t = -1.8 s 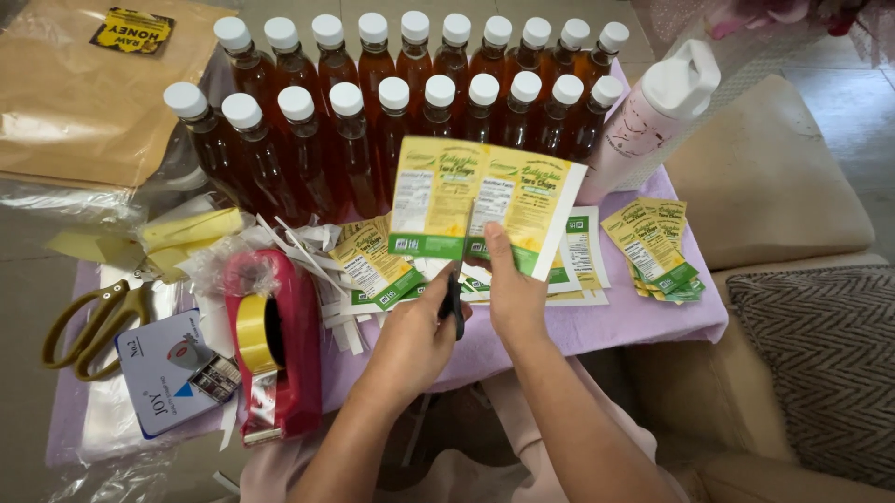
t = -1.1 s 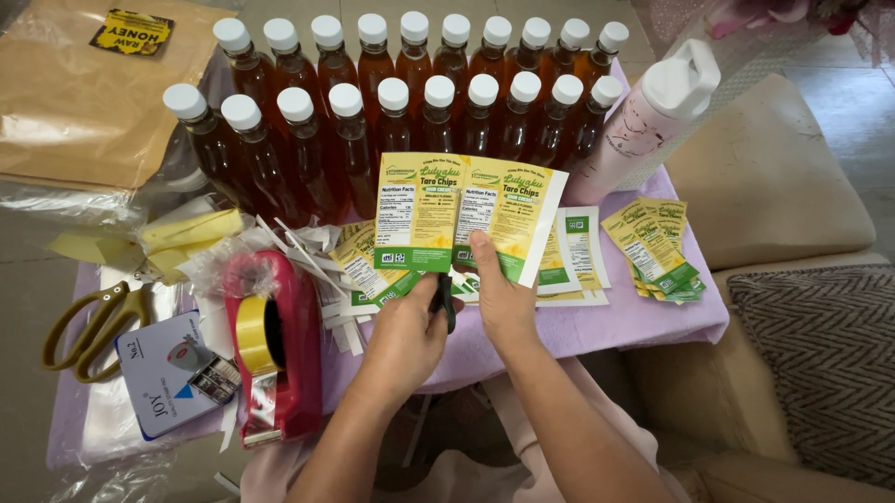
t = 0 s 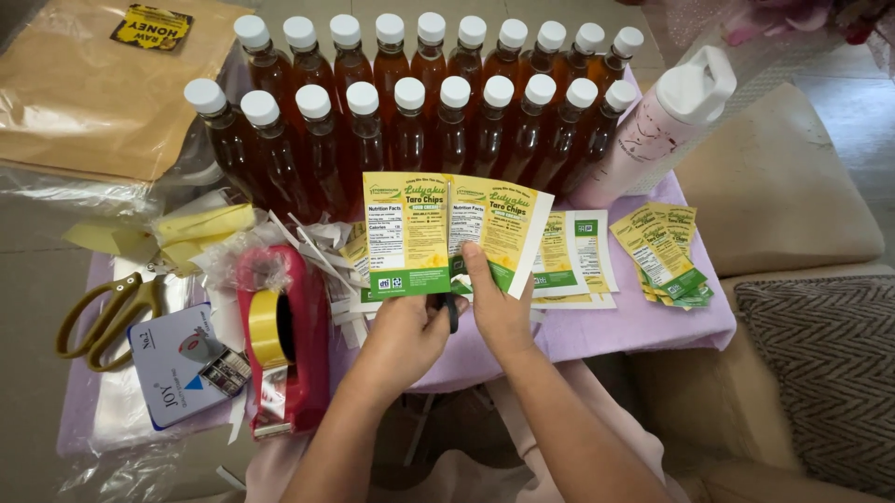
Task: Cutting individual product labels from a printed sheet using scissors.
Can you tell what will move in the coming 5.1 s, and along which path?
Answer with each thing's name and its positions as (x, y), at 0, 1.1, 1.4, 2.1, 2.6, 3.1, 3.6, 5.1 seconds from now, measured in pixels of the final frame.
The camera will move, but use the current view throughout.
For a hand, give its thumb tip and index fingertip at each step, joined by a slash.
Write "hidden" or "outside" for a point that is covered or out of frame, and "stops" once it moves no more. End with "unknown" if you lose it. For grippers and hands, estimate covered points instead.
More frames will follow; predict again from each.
black-handled scissors: (447, 302) (448, 296) (449, 296) (461, 267) (478, 284) (475, 281) (473, 281) (454, 274)
yellow-green taro chips label: (495, 232) (489, 231) (488, 231) (515, 216) (549, 206) (547, 206) (547, 207) (509, 223)
yellow-green taro chips label: (407, 233) (403, 238) (407, 234) (385, 254) stops
left hand: (459, 304)/(452, 294) (460, 282)/(453, 283) (459, 293)/(454, 283) (481, 299)/(458, 234) (486, 325)/(473, 250) (481, 319)/(472, 246) (480, 318)/(474, 247) (448, 315)/(451, 236)
right hand: (464, 246)/(487, 219) (461, 250)/(483, 233) (460, 247)/(482, 232) (489, 218)/(495, 225) (515, 219)/(538, 203) (510, 220)/(536, 202) (512, 218)/(542, 195) (477, 240)/(515, 213)

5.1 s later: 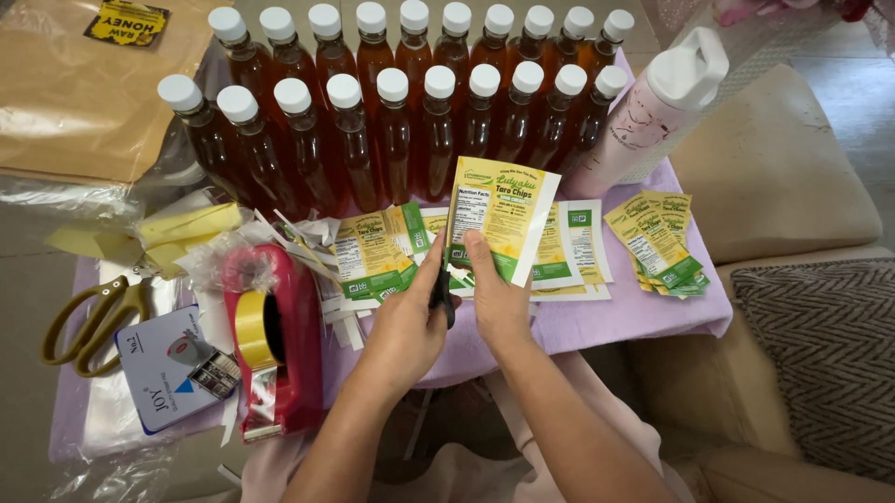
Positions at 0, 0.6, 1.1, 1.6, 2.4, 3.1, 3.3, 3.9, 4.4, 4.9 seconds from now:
black-handled scissors: (443, 272) (431, 270) (429, 269) (428, 268) (430, 267) (324, 237) (354, 226) (362, 238) (450, 274) (456, 281)
yellow-green taro chips label: (499, 218) (476, 230) (472, 231) (473, 232) (475, 231) (461, 222) (459, 242) (463, 223) (538, 199) (532, 200)
left hand: (439, 315)/(439, 233) (452, 301)/(427, 229) (449, 301)/(422, 229) (445, 301)/(422, 225) (438, 299)/(427, 229) (374, 253)/(298, 212) (396, 252)/(356, 205) (407, 251)/(379, 223) (462, 314)/(446, 257) (446, 319)/(444, 257)
right hand: (466, 236)/(505, 207) (441, 247)/(465, 231) (440, 241)/(460, 233) (446, 250)/(469, 228) (445, 247)/(475, 225) (469, 245)/(476, 227) (473, 250)/(482, 208) (475, 236)/(494, 194) (500, 218)/(514, 206) (488, 221)/(503, 206)

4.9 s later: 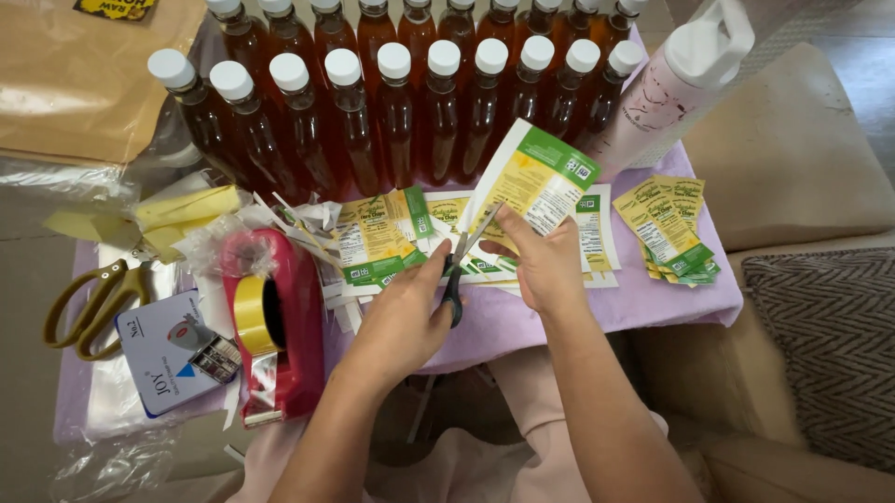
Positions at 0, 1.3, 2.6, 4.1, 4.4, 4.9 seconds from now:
black-handled scissors: (456, 268) (450, 269) (441, 273) (436, 258) (411, 251) (354, 228)
yellow-green taro chips label: (536, 184) (531, 189) (511, 200) (472, 219) (474, 212) (669, 206)
white paper strip: hidden (485, 182) (463, 195) (427, 229) (442, 237) (468, 250)
left hand: (445, 307)/(444, 243) (442, 305)/(446, 249) (436, 303)/(440, 246) (432, 296)/(424, 241) (437, 263)/(415, 227) (389, 232)/(356, 212)
right hand: (490, 206)/(505, 191) (488, 205)/(507, 189) (469, 223)/(483, 202) (435, 243)/(447, 228) (470, 214)/(455, 222) (666, 218)/(640, 219)

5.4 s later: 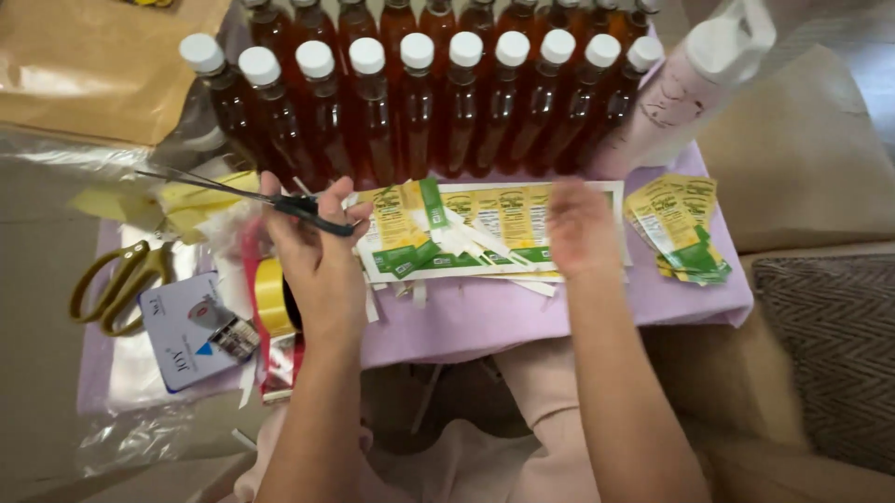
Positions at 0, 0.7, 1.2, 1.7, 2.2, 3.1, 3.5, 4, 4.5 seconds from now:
black-handled scissors: (280, 204) (260, 210) (285, 211) (382, 217) (385, 220) (399, 212) stops
yellow-green taro chips label: (396, 231) (365, 229) (403, 182) (403, 205) (420, 214) (677, 215) (697, 214) (687, 213) (685, 220)
left hand: (327, 198)/(266, 175) (306, 206)/(250, 180) (325, 209)/(268, 179) (410, 234)/(375, 196) (420, 238)/(379, 199) (435, 245)/(381, 187) stops
right hand: (592, 187)/(580, 188) (386, 248)/(418, 166) (438, 195)/(451, 204) (440, 224)/(466, 176) (444, 234)/(458, 188) (683, 228)/(702, 197) (620, 249)/(702, 185) (637, 223)/(703, 202) (634, 224)/(696, 194)

